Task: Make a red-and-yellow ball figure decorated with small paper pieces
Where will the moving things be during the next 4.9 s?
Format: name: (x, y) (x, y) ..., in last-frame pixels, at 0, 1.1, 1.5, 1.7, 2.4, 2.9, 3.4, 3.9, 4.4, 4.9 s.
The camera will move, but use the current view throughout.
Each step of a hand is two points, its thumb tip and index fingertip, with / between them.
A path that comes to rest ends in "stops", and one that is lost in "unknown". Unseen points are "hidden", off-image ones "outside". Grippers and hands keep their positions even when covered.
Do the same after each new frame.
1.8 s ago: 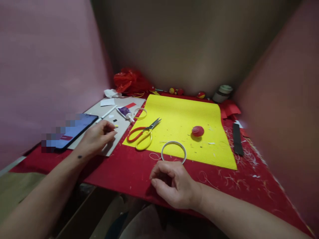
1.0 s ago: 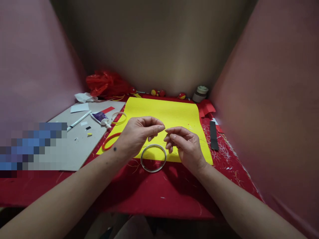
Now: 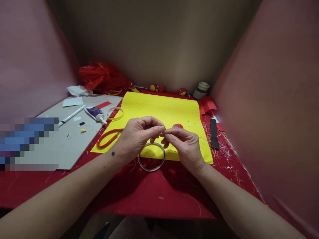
left hand: (167, 128)/(165, 132) (167, 132)/(166, 134) (168, 132)/(166, 134) (168, 132)/(166, 135) (168, 132)/(166, 135) (168, 133)/(166, 136) (167, 134)/(166, 137) (167, 135)/(165, 138) (168, 135)/(167, 138) (167, 135)/(168, 136)
right hand: (164, 135)/(163, 133) (165, 136)/(165, 136) (165, 136)/(165, 137) (166, 136)/(166, 137) (166, 135)/(166, 138) (166, 136)/(166, 139) (165, 137)/(166, 140) (167, 138)/(166, 140) (165, 140)/(167, 140) (169, 140)/(170, 139)

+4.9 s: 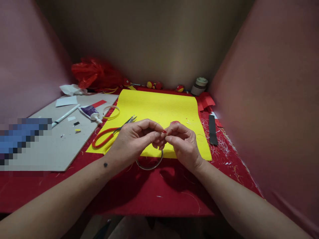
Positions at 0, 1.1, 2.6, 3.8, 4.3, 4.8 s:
tiny red paper piece: (164, 132) (163, 142) (164, 133) (155, 131) (156, 128) (162, 133)
left hand: (163, 133)/(165, 134) (164, 139)/(163, 142) (157, 137)/(162, 135) (152, 131)/(153, 134) (154, 129)/(152, 132) (160, 133)/(159, 136)
right hand: (165, 138)/(167, 137) (164, 148)/(165, 147) (166, 142)/(165, 135) (162, 143)/(156, 135) (160, 137)/(162, 132) (161, 134)/(164, 137)

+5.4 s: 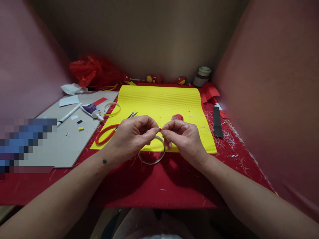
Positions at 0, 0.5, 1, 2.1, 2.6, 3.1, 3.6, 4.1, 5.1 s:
red coiled paper ball: (177, 118) (177, 118) (176, 119) (159, 121) (161, 122) (162, 126) stops
tiny red paper piece: (160, 129) (156, 123) (154, 122) (153, 117) (153, 118) (157, 122) stops
left hand: (159, 130)/(157, 134) (155, 123)/(152, 127) (153, 122)/(152, 126) (148, 118)/(148, 121) (149, 118)/(149, 123) (154, 124)/(154, 128) (155, 125)/(155, 129) stops
right hand: (161, 131)/(163, 133) (189, 112)/(189, 105) (176, 125)/(175, 108) (161, 133)/(169, 109) (159, 132)/(170, 115) (155, 135)/(167, 118) (155, 135)/(167, 120) (158, 135)/(167, 120) (159, 135)/(168, 120)

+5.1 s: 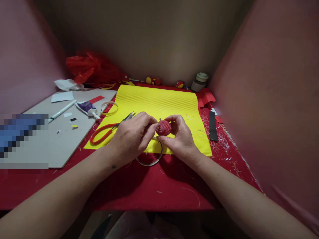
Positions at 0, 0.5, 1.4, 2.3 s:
red coiled paper ball: (163, 128) (163, 128) (166, 123) (162, 121)
left hand: (157, 126)/(155, 129) (156, 127)/(156, 130) (163, 126)/(154, 124) (166, 124)/(158, 124)
right hand: (158, 137)/(167, 122) (157, 137)/(166, 122) (157, 130)/(172, 119) (169, 121)/(166, 118)

